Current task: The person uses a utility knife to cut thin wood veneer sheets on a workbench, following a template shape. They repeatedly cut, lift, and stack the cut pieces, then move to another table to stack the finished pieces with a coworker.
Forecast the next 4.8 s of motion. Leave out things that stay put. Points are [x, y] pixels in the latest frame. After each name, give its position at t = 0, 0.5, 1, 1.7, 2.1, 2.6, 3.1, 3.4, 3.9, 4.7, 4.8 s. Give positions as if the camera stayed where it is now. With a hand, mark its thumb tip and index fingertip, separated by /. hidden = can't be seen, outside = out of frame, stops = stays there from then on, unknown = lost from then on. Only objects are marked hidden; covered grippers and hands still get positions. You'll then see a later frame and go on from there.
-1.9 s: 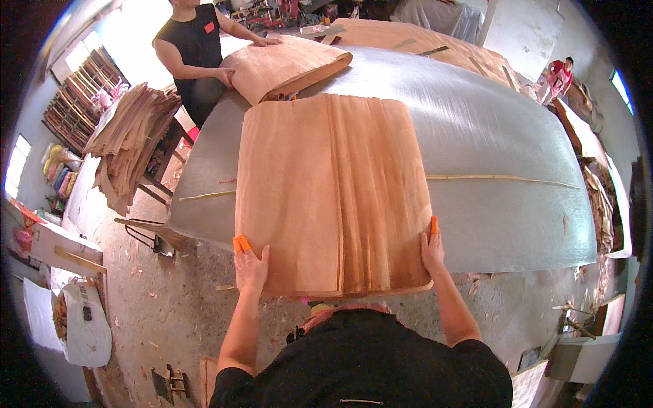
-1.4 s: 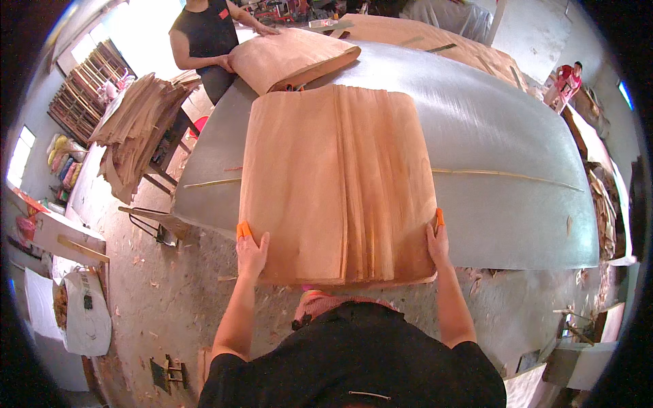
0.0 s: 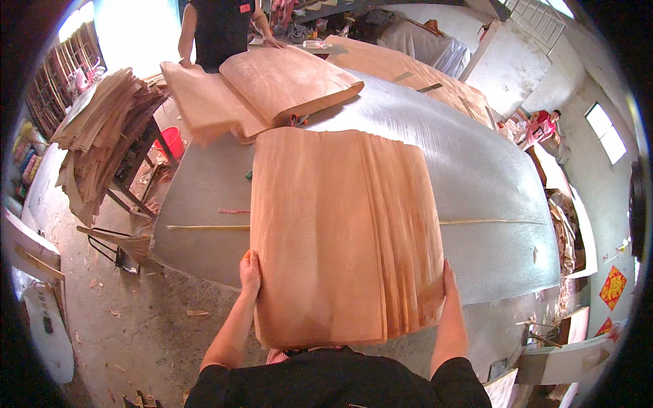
long pale stack of veneer sheets: [260, 90] [260, 90] [260, 90] [260, 90] [260, 90] [260, 90] [260, 90] [272, 79] [244, 103] [239, 101] [237, 97]
left hand: [252, 252]/[260, 253] [257, 253]/[256, 249] [268, 258]/[258, 250] [209, 225]/[208, 217] [249, 240]/[253, 235] [252, 246]/[254, 250] [263, 126]/[261, 135] [253, 113]/[262, 123] [192, 135]/[204, 131] [181, 142]/[190, 143] [182, 138]/[191, 139]
right hand: [448, 259]/[435, 265] [456, 263]/[452, 261] [397, 295]/[413, 271] [374, 299]/[388, 276] [375, 303]/[394, 286] [372, 298]/[391, 284] [374, 304]/[392, 289] stops

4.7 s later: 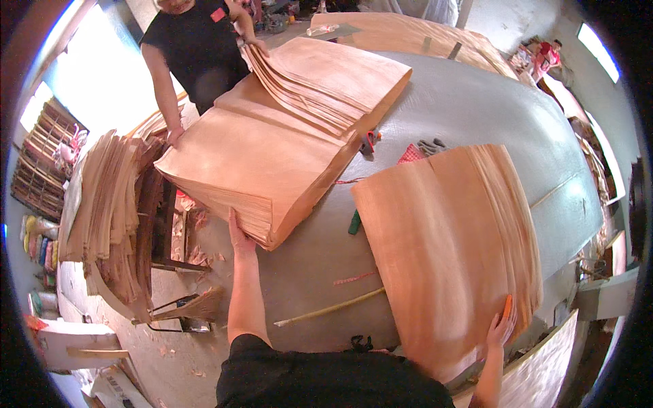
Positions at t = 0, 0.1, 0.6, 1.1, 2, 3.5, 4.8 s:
long pale stack of veneer sheets: [286, 133] [282, 129] [293, 120] [304, 106] [317, 88] [309, 111] [309, 106]
left hand: [229, 211]/[239, 204] [229, 206]/[238, 199] [225, 195]/[234, 190] [241, 144]/[249, 143] [292, 128]/[295, 140] [276, 165]/[279, 169] [325, 135]/[314, 123]

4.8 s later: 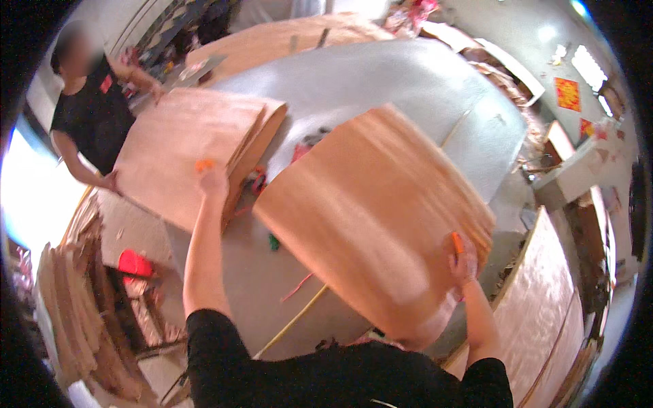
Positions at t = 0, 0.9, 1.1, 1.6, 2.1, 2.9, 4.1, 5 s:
long pale stack of veneer sheets: [194, 151] [181, 173] [182, 184] [180, 187] [183, 182] [183, 191] [181, 199] [196, 170]
left hand: [217, 171]/[205, 164] [190, 274]/[180, 262] [204, 274]/[185, 260] [182, 254]/[172, 250] [161, 265]/[157, 262] [165, 285]/[169, 277] [182, 288]/[179, 289] [179, 290]/[178, 291]

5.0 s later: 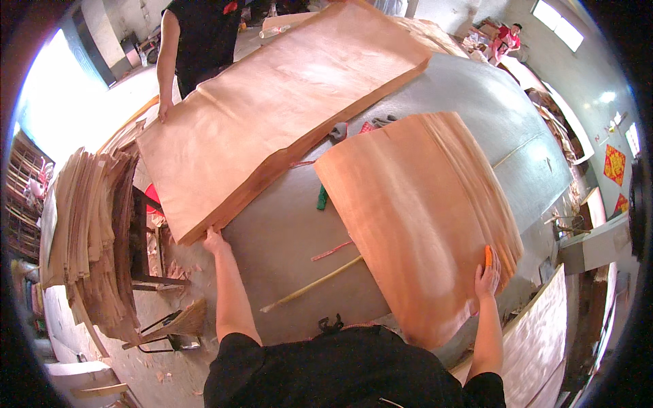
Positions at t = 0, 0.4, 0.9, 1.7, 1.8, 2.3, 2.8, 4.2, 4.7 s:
folded stack of veneer sheets: [422, 216] [424, 217] [425, 219] [427, 220] [431, 223] [436, 229] [432, 227] [416, 209] [421, 209]
long pale stack of veneer sheets: [278, 112] [281, 116] [312, 105] [486, 158] [486, 158] [486, 158] [486, 158] [311, 112] [318, 101]
left hand: [209, 224]/[208, 225] [211, 223]/[208, 223] [224, 198]/[218, 194] [335, 262]/[330, 243] [340, 276]/[335, 256] [383, 301]/[377, 287] [383, 290]/[382, 283] [197, 202]/[203, 198] [206, 195]/[211, 194]

